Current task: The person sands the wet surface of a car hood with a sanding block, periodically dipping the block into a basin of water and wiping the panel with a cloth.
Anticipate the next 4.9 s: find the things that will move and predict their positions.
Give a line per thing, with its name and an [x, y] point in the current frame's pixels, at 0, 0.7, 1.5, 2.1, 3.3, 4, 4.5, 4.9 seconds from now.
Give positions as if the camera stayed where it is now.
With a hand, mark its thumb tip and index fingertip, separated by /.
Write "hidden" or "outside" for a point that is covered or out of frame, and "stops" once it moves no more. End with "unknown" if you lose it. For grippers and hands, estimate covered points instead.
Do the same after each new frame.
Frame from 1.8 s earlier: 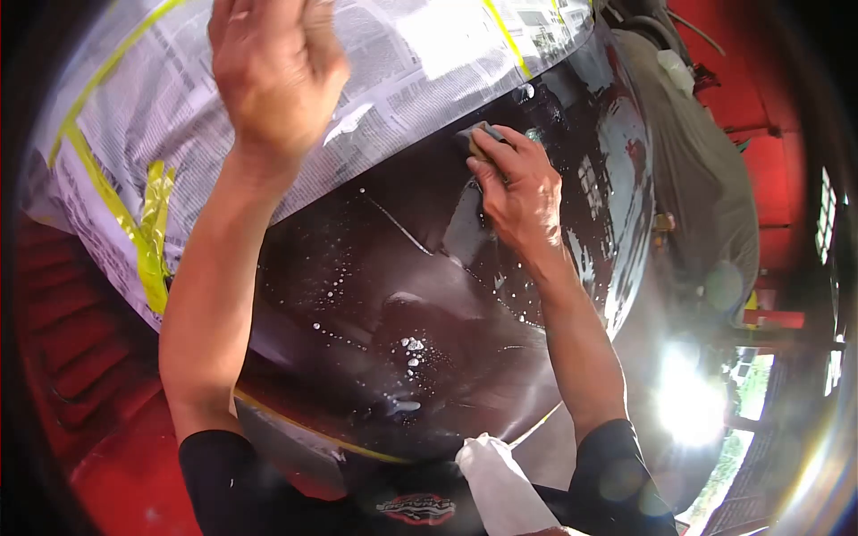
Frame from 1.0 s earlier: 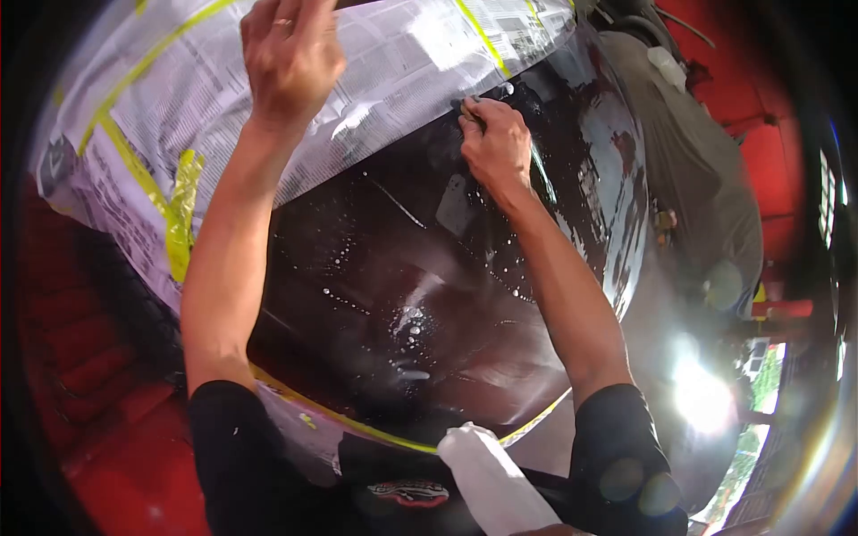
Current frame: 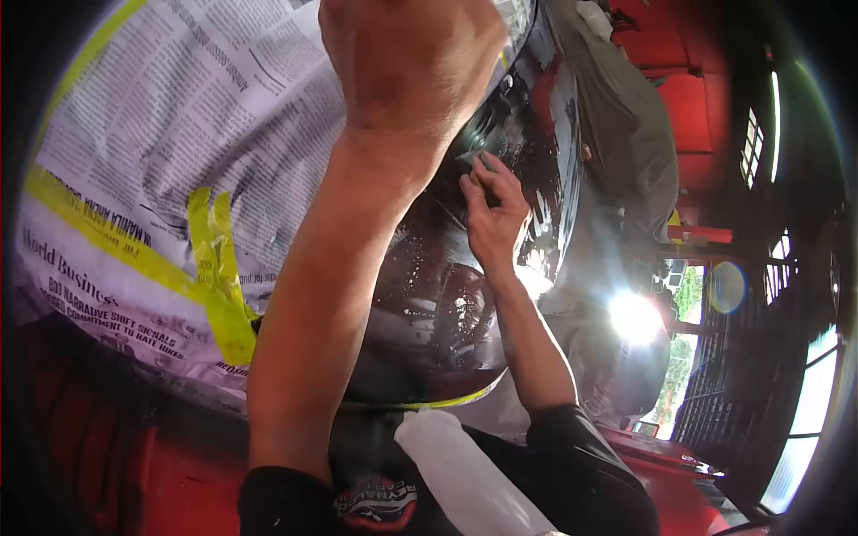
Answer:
small gray sanding block: [473, 166] [484, 156] [483, 158] [482, 149] [488, 119] [495, 149] [492, 137] [481, 151]
right hand: [467, 165]/[474, 149] [473, 163]/[479, 145] [475, 155]/[485, 135] [471, 151]/[479, 135] [473, 134]/[480, 121] [474, 144]/[481, 132] [477, 148]/[486, 130] [469, 155]/[477, 136]

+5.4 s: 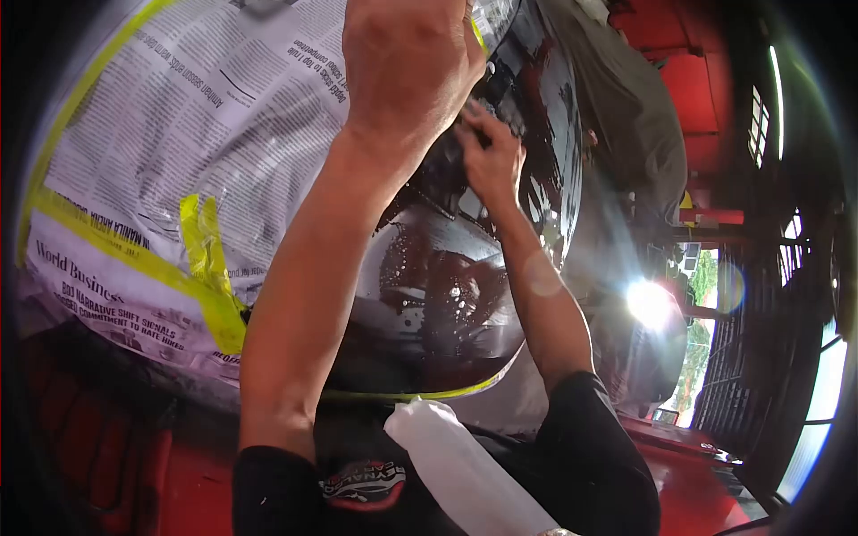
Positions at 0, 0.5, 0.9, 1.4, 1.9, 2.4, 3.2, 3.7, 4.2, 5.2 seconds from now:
small gray sanding block: [469, 121] [466, 139] [481, 114] [471, 149] [472, 118] [472, 126] [486, 125] [476, 152] [473, 155] [452, 156]
left hand: outside outside outside [470, 2]/outside [474, 9]/outside [476, 4]/outside outside outside [510, 4]/outside [515, 8]/outside
right hand: [455, 132]/[462, 114] [454, 143]/[457, 126] [459, 116]/[462, 98] [459, 144]/[467, 129] [463, 133]/[468, 118] [461, 135]/[467, 119] [462, 114]/[470, 99] [458, 135]/[466, 119] [455, 140]/[461, 123] [448, 152]/[450, 135]

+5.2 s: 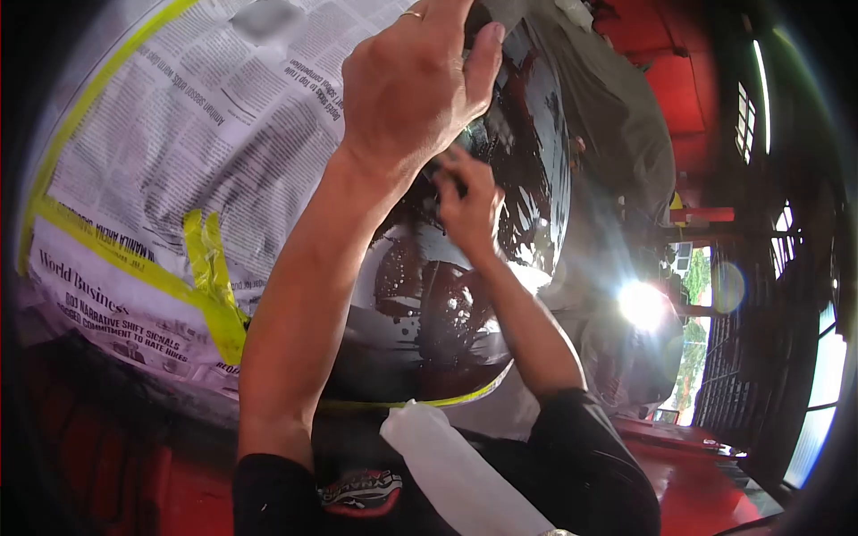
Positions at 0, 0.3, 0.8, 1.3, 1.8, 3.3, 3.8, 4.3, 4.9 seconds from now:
small gray sanding block: [444, 169] [441, 178] [467, 132] [439, 186] [467, 152] [441, 142] [465, 115] [418, 179] [453, 164]
flat dark rubber squeegee: [493, 13] [502, 11] [505, 20] [493, 24] [499, 28] [507, 22] [493, 57] [469, 47] hidden
left hand: [502, 30]/outside [501, 35]/outside [496, 40]/outside [503, 44]/outside [502, 49]/outside [505, 45]/[491, 1] [512, 59]/[505, 11] [497, 31]/outside [489, 21]/outside
right hand: [439, 165]/[442, 149] [431, 177]/[432, 156] [443, 130]/[446, 123] [430, 159]/[434, 143] [443, 153]/[446, 136] [438, 167]/[440, 156] [459, 131]/[460, 121] [418, 182]/[417, 162] [440, 148]/[444, 132]

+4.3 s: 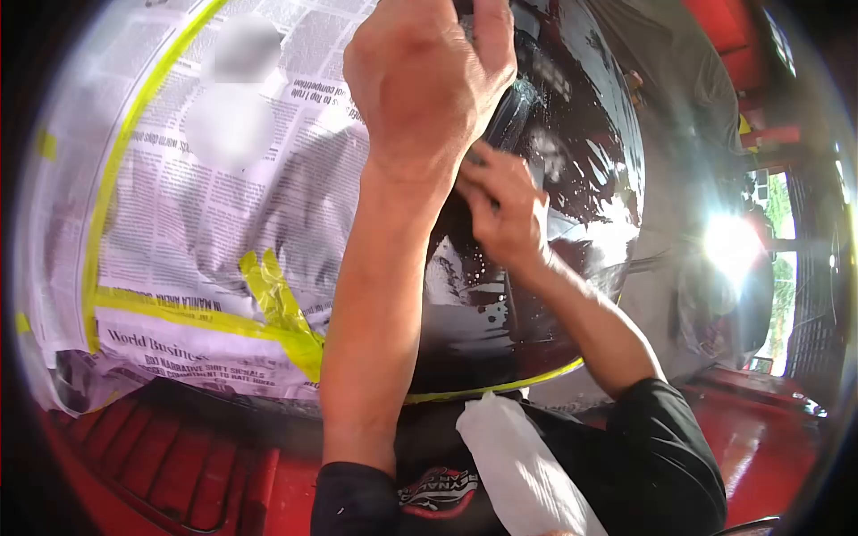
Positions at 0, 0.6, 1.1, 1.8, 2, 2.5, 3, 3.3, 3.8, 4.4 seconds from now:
small gray sanding block: [472, 161] [506, 135] [504, 136] [458, 179] [516, 223] [587, 283] [599, 256] [595, 238] [533, 193] [493, 125]
flat dark rubber squeegee: [464, 11] hidden hidden [461, 3] [520, 57] [544, 49] [516, 227] hidden hidden hidden
left hand: outside outside outside outside [489, 57]/[514, 34] [528, 38]/[541, 39] [468, 220]/[506, 200] [369, 7]/outside [289, 32]/outside [307, 42]/outside
right hand: [473, 163]/[466, 143] [487, 121]/[487, 104] [482, 136]/[480, 116] [461, 200]/[458, 179] [512, 248]/[516, 228] [577, 302]/[591, 285] [589, 273]/[601, 256] [591, 251]/[599, 233] [534, 209]/[542, 184] [488, 145]/[485, 123]

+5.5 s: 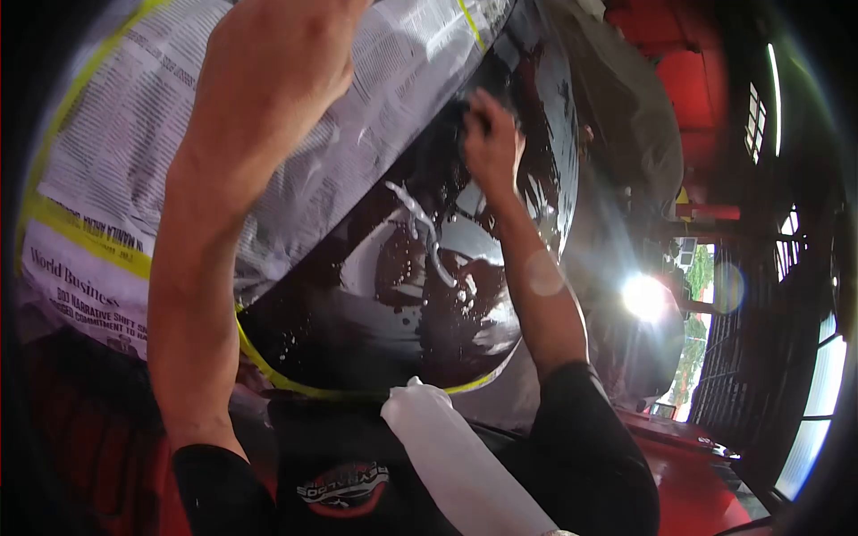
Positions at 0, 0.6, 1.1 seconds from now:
small gray sanding block: [476, 110] [469, 122] [460, 143]
left hand: outside [354, 14]/outside [355, 5]/outside
right hand: [468, 122]/[475, 99] [461, 132]/[468, 110] [452, 131]/[460, 117]

